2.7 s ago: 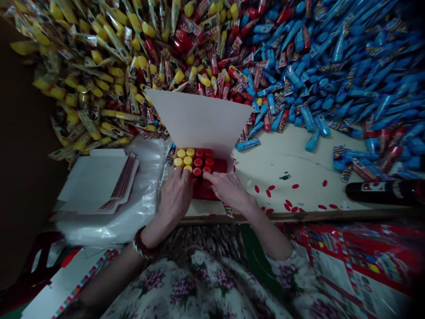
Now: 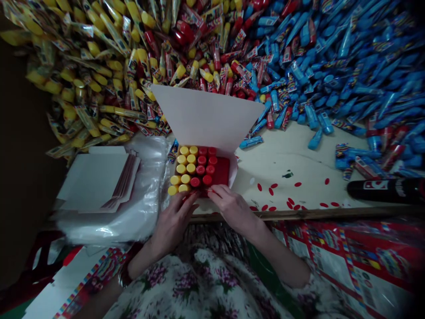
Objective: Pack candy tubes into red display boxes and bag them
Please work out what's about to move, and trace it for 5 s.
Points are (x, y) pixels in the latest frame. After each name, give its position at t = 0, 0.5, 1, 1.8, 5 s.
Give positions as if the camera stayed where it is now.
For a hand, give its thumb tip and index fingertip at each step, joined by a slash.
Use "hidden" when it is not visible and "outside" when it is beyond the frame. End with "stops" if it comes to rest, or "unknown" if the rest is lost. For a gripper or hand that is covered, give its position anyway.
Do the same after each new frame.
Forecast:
red candy tube: (193, 195) (196, 182) (194, 178) (198, 190) hidden
red candy tube: (206, 192) (207, 178) (203, 176) (207, 191) (207, 191)
left hand: (193, 207)/(198, 193) (183, 199)/(195, 196) (186, 198)/(197, 184) (150, 149)/(155, 143) (294, 82)/(287, 78)
right hand: (217, 200)/(208, 198) (218, 194)/(209, 194) (204, 196)/(194, 189) (242, 170)/(234, 156) (343, 138)/(329, 140)

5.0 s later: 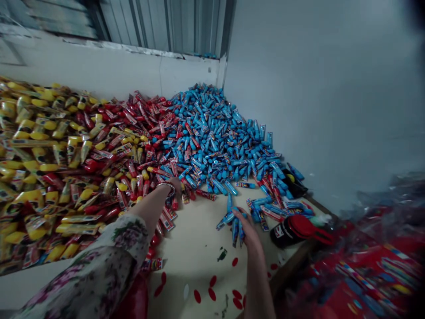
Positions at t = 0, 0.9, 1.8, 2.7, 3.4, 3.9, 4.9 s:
bunch of blue candy tubes: (234, 226) (235, 303) (151, 267) (152, 276) (150, 276) (140, 281) (145, 277)
bunch of blue candy tubes: hidden (209, 242) (91, 309) (94, 315) outside (117, 290) hidden
left hand: (190, 176)/(187, 173) (218, 252)/(210, 242) (95, 297)/(100, 285) (98, 315)/(102, 298) (95, 310)/(97, 295) (118, 294)/(117, 279) (107, 304)/(116, 291)
right hand: (232, 208)/(231, 208) (229, 294)/(230, 270) (147, 276)/(129, 286) (141, 296)/(139, 298) (144, 285)/(134, 288) (142, 280)/(128, 280) (133, 282)/(136, 265)

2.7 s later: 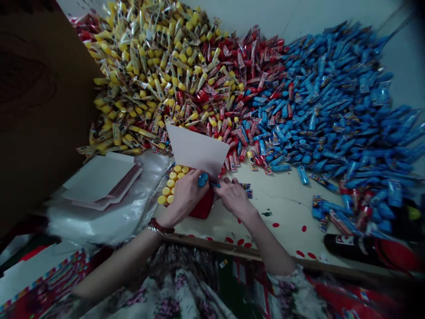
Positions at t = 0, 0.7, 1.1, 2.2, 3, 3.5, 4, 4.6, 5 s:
red display box with white lid: (195, 175) (195, 175) (195, 175) (195, 175) (195, 175) (195, 175) (194, 174) (186, 182) (188, 183)
bunch of blue candy tubes: (227, 186) (226, 185) (220, 183) (234, 181) (243, 186) (219, 190) (215, 196) (207, 200) (209, 199)
left hand: (205, 181)/(205, 176) (203, 178)/(201, 173) (209, 181)/(207, 174) (203, 181)/(205, 179) (206, 180)/(209, 177) (207, 182)/(208, 176) (203, 182)/(206, 181) (199, 189)/(203, 190) (199, 191)/(204, 188)
right hand: (220, 191)/(215, 191) (223, 187)/(215, 184) (222, 184)/(214, 178) (228, 179)/(229, 172) (235, 187)/(232, 183) (223, 189)/(211, 189) (215, 198)/(207, 192) (214, 205)/(203, 193) (213, 200)/(203, 198)

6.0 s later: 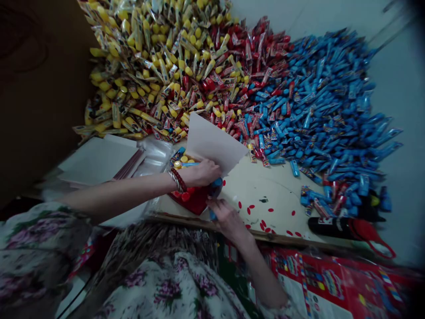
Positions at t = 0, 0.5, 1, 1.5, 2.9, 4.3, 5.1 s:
bunch of blue candy tubes: (213, 211) (224, 203) (222, 198) (217, 191) (212, 188) (210, 187) (211, 191)
left hand: (213, 176)/(213, 178) (210, 180)/(214, 177) (219, 176)/(219, 178) (213, 174)/(214, 175) (194, 227)/(201, 215) (207, 233)/(200, 228) (192, 237)/(195, 228)
right hand: (216, 214)/(204, 204) (229, 208)/(215, 199) (229, 204)/(216, 195) (220, 192)/(211, 193) (224, 205)/(211, 195) (212, 177)/(209, 177) (210, 175)/(208, 177)

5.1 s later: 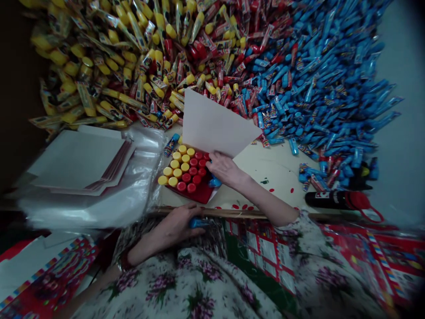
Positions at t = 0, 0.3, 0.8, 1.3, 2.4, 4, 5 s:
bunch of blue candy tubes: (215, 181) (215, 175) (216, 178) (209, 178) (216, 177) (216, 171) (216, 171)
bunch of blue candy tubes: (198, 223) (193, 198) (187, 186) (186, 185) (208, 170) stops
left hand: (202, 230)/(203, 219) (202, 200)/(197, 195) (196, 187)/(192, 178) (199, 187)/(188, 182) (204, 180)/(211, 178) (200, 185)/(207, 182) unknown
right hand: (212, 163)/(210, 165) (211, 171)/(207, 166) (225, 182)/(219, 176) (214, 168)/(209, 170) (226, 188)/(218, 187) (238, 185)/(234, 180) (269, 134)/(264, 123)

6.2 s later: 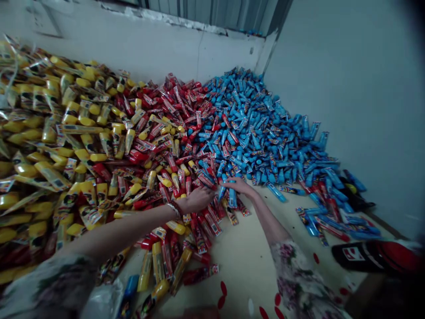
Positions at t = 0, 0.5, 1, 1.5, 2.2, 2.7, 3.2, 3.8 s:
bunch of blue candy tubes: (228, 193) (247, 263) (289, 299) hidden outside outside outside outside
bunch of blue candy tubes: hidden hidden (217, 216) hidden outside outside outside outside
left hand: (210, 198)/(214, 196) (211, 202)/(215, 196) (209, 224)/(224, 202) unknown
right hand: (223, 186)/(225, 186) (246, 257)/(245, 252) unknown

